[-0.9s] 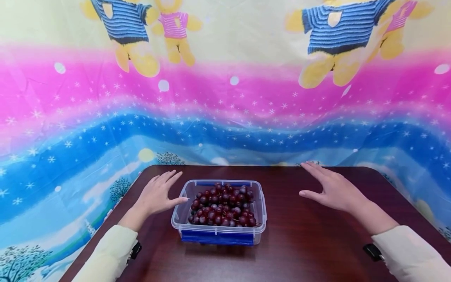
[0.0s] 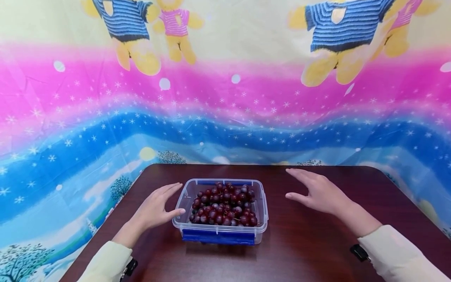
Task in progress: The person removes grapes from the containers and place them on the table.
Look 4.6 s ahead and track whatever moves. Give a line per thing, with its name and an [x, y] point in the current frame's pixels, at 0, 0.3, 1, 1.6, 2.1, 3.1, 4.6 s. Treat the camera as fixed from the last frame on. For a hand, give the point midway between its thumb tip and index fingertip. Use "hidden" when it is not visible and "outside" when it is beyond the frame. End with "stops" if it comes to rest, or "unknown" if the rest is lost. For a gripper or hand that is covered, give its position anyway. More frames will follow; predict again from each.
right hand: [290, 183] [283, 184] [267, 185] [251, 188] [239, 191] [227, 194] [226, 196]

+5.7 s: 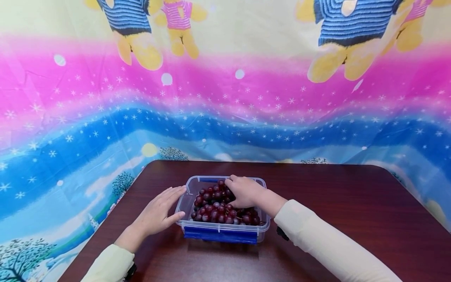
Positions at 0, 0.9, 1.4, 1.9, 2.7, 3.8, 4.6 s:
bunch of dark red grapes: [226, 193] [227, 194] [227, 193] [227, 191] [228, 188] [239, 175] [268, 157]
right hand: [229, 195] [229, 197] [230, 195] [229, 192] [228, 188] [239, 174] [269, 157]

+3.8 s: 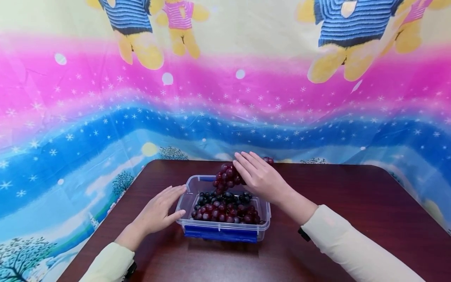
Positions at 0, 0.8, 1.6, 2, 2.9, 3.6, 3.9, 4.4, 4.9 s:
bunch of dark red grapes: [240, 174] [268, 157] [296, 155] [298, 158] [296, 166] [291, 173] stops
right hand: [240, 173] [269, 156] [296, 155] [299, 158] [298, 167] [295, 172] [295, 173] [293, 174] [291, 174]

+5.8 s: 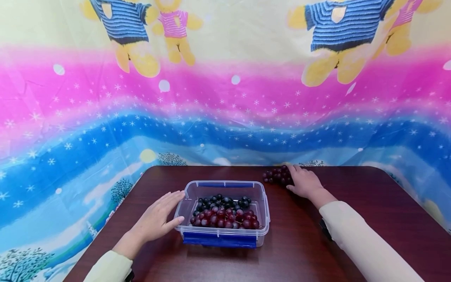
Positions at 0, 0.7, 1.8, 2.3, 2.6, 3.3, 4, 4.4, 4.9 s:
right hand: [290, 175] [290, 175] [291, 170] [279, 171] [267, 175] [232, 196] [212, 211] [211, 214] [214, 217]

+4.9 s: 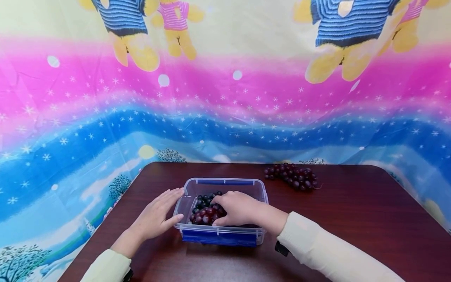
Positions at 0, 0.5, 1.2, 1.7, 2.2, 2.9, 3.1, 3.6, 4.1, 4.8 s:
bunch of dusty red grapes: [221, 217] [222, 216] [222, 216] [222, 215] [226, 206] [230, 199] [232, 197] [233, 195] [233, 193] [234, 189]
right hand: [214, 216] [214, 217] [217, 219] [215, 217] [217, 202] [218, 192] [220, 190] [222, 187] [221, 186] [219, 181]

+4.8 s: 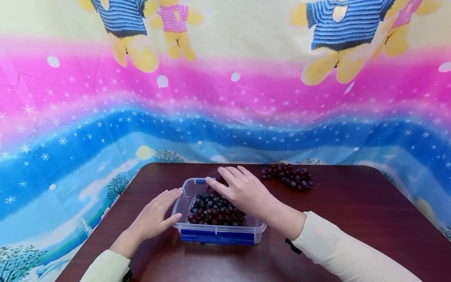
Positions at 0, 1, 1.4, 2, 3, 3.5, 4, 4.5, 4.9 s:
bunch of dusty red grapes: [233, 188] [238, 167] [250, 159] [285, 152] [343, 159] [356, 169] [358, 173] [355, 173] [349, 174]
right hand: [218, 180] [225, 163] [238, 155] [274, 145] [335, 155] [348, 161] [352, 167] [349, 167] [345, 169]

